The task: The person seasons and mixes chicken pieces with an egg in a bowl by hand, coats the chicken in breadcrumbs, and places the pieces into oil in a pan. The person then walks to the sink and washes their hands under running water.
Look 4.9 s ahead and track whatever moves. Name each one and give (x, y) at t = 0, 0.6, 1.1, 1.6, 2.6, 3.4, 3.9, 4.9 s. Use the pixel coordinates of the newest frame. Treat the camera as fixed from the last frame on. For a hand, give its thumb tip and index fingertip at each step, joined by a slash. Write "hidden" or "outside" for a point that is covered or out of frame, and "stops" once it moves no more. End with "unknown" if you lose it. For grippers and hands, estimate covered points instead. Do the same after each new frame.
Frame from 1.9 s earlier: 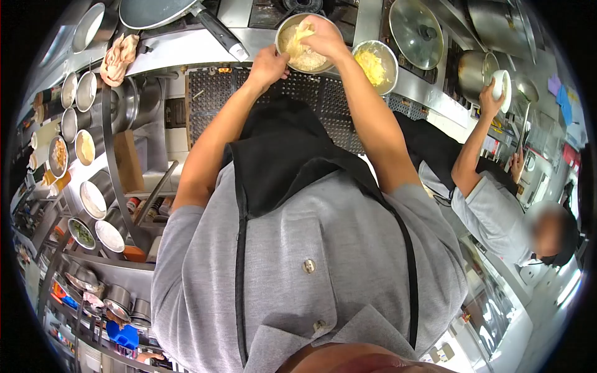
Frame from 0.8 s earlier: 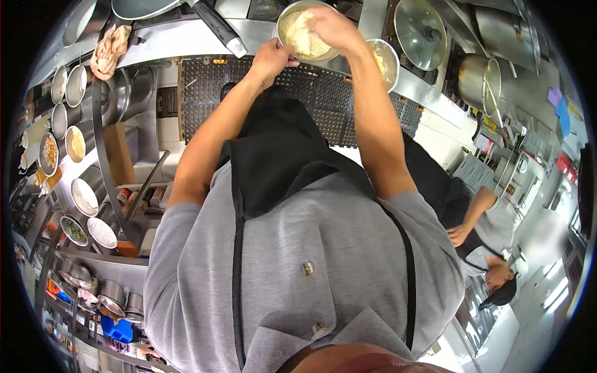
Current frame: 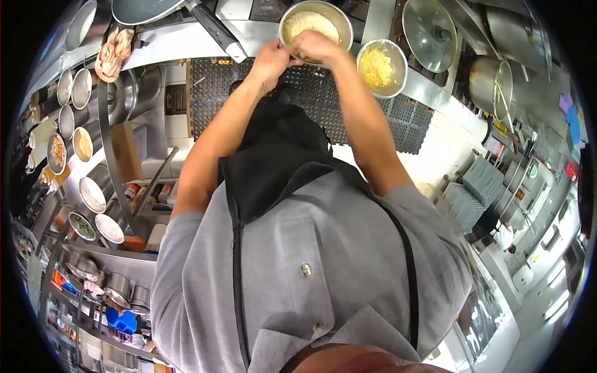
metal bowl of breadcrumbs: (316, 32) (316, 34) (318, 33) (318, 34) (318, 33) hidden outside (326, 45)
chicken piece: (297, 48) (302, 46) (306, 31) (305, 31) (309, 30) hidden hidden hidden
left hand: (293, 50)/(296, 50) (293, 47)/(296, 45) (298, 44)/(299, 45) (297, 45)/(298, 45) (298, 46)/(300, 46) outside outside (306, 58)/(304, 55)
right hand: (299, 46)/(297, 51) (298, 34)/(295, 38) (321, 32)/(315, 19) (317, 35)/(309, 26) (319, 39)/(312, 25) unknown

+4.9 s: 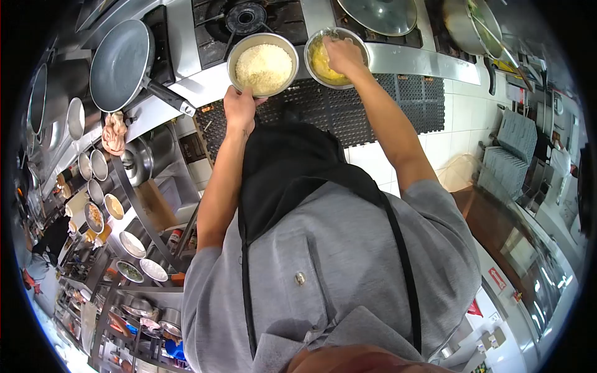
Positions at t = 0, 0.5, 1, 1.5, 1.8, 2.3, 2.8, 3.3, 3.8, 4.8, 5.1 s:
chicken piece: (324, 58) (336, 54) (321, 41) (260, 62) (257, 62) (263, 62) (258, 63) (259, 72) (259, 70) (255, 64) (248, 56)
right hand: (334, 56)/(328, 45) (340, 55)/(342, 43) (319, 46)/(322, 36) (261, 57)/(263, 48) (258, 65)/(260, 51) (277, 66)/(278, 57) (258, 61)/(254, 64) (250, 69)/(248, 72) (251, 60)/(250, 62) (263, 61)/(256, 49) (260, 63)/(255, 48)

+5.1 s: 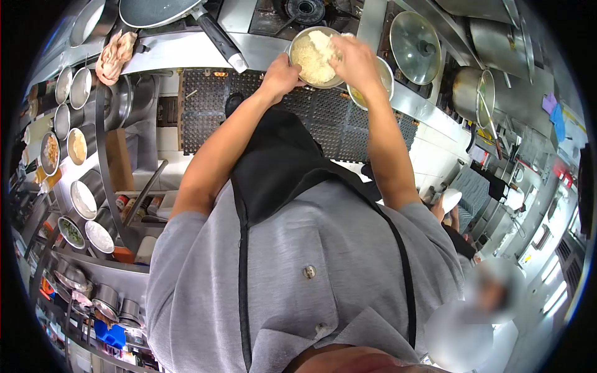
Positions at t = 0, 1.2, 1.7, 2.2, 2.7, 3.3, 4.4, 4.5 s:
metal bowl of breadcrumbs: (319, 57) (321, 56) (322, 54) (350, 1) outside (336, 20) (315, 54) (315, 54)
chicken piece: (323, 47) (315, 50) (312, 50) outside hidden hidden hidden hidden
left hand: (298, 66)/(297, 65) (300, 63)/(298, 60) (302, 63)/(301, 59) (330, 8)/(327, 6) outside (313, 27)/(312, 25) (297, 66)/(294, 62) (297, 64)/(294, 61)
right hand: (331, 59)/(332, 44) (319, 48)/(316, 49) (318, 51)/(313, 38) outside unknown

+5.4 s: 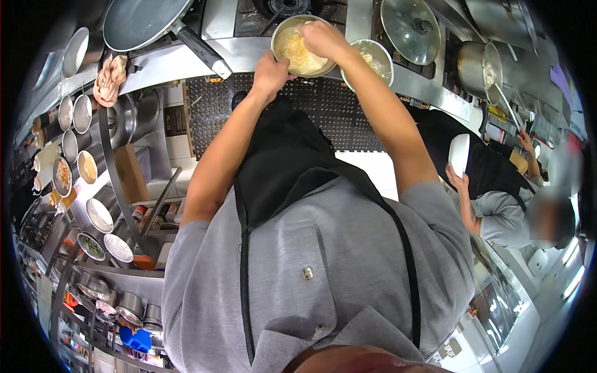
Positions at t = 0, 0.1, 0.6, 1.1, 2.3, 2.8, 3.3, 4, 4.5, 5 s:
metal bowl of breadcrumbs: (305, 46) (305, 45) (304, 46) (305, 46) (307, 47) (309, 46) (308, 45) (309, 28) outside outside
chicken piece: (297, 45) (296, 52) (301, 48) (299, 41) (304, 47) (302, 62) (299, 47) (312, 25) hidden hidden
left hand: (287, 59)/(286, 56) (285, 58)/(287, 54) (285, 58)/(284, 56) (287, 59)/(287, 55) (288, 58)/(285, 57) (289, 58)/(288, 56) (288, 58)/(287, 55) (294, 42)/(290, 42) outside outside
right hand: (307, 37)/(302, 34) (299, 41)/(295, 33) (315, 49)/(304, 40) (300, 42)/(305, 24) (313, 48)/(311, 40) (293, 52)/(291, 54) (301, 42)/(298, 35) (318, 30)/(319, 17) unknown

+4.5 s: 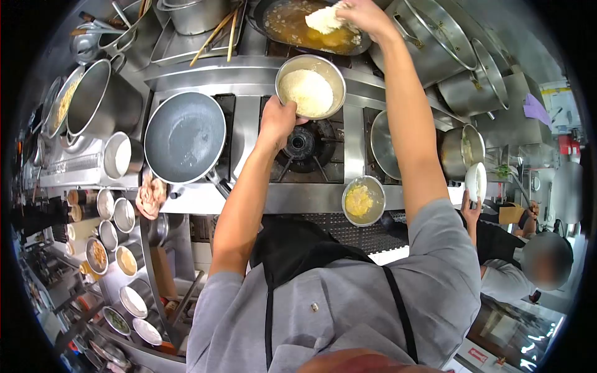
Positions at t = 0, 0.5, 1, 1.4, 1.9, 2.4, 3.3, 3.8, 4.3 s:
metal bowl of breadcrumbs: (310, 87) (306, 135) (322, 187) (315, 204) (314, 205) (318, 201) stops
chicken piece: (325, 20) (304, 31) hidden hidden hidden hidden hidden hidden hidden
chicken piece: hidden hidden hidden (355, 198) (363, 200) (370, 198) (309, 201) (317, 199) (313, 196)
left hand: (293, 103)/(296, 99) (289, 150)/(290, 147) (309, 200)/(308, 196) (304, 220)/(301, 215) (301, 218)/(299, 215) (305, 214)/(303, 209) stops
right hand: (338, 15)/(335, 16) (313, 3)/(316, 7) (370, 196)/(367, 188) (359, 202)/(357, 197) (369, 197)/(374, 189) (377, 200)/(381, 192) (312, 196)/(300, 185) (325, 202)/(322, 191) (314, 197)/(310, 196)

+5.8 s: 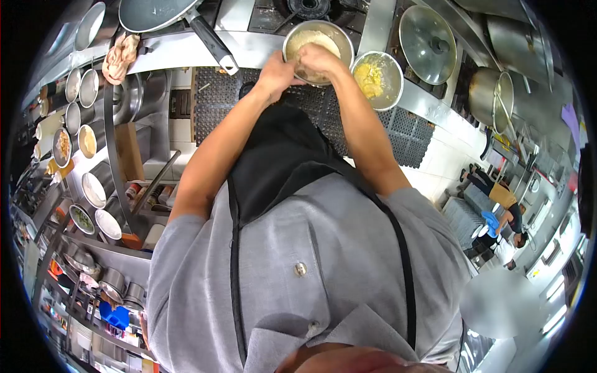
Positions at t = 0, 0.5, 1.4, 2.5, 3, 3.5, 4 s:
metal bowl of breadcrumbs: (318, 52) (316, 46) (328, 21) outside (319, 56) (315, 62) (316, 61)
chicken piece: (306, 65) (303, 49) (327, 16) hidden hidden hidden hidden
chicken piece: hidden hidden hidden hidden (365, 74) (365, 73) (382, 74)
left hand: (297, 60)/(297, 57) (296, 59)/(295, 57) (308, 28)/(307, 26) (302, 0)/outside (299, 67)/(297, 65) (294, 75)/(292, 70) (294, 73)/(292, 70)
right hand: (307, 63)/(303, 65) (314, 53)/(306, 37) (341, 16)/(336, 0) outside (369, 80)/(369, 76) (369, 78)/(366, 76) (384, 77)/(386, 68)

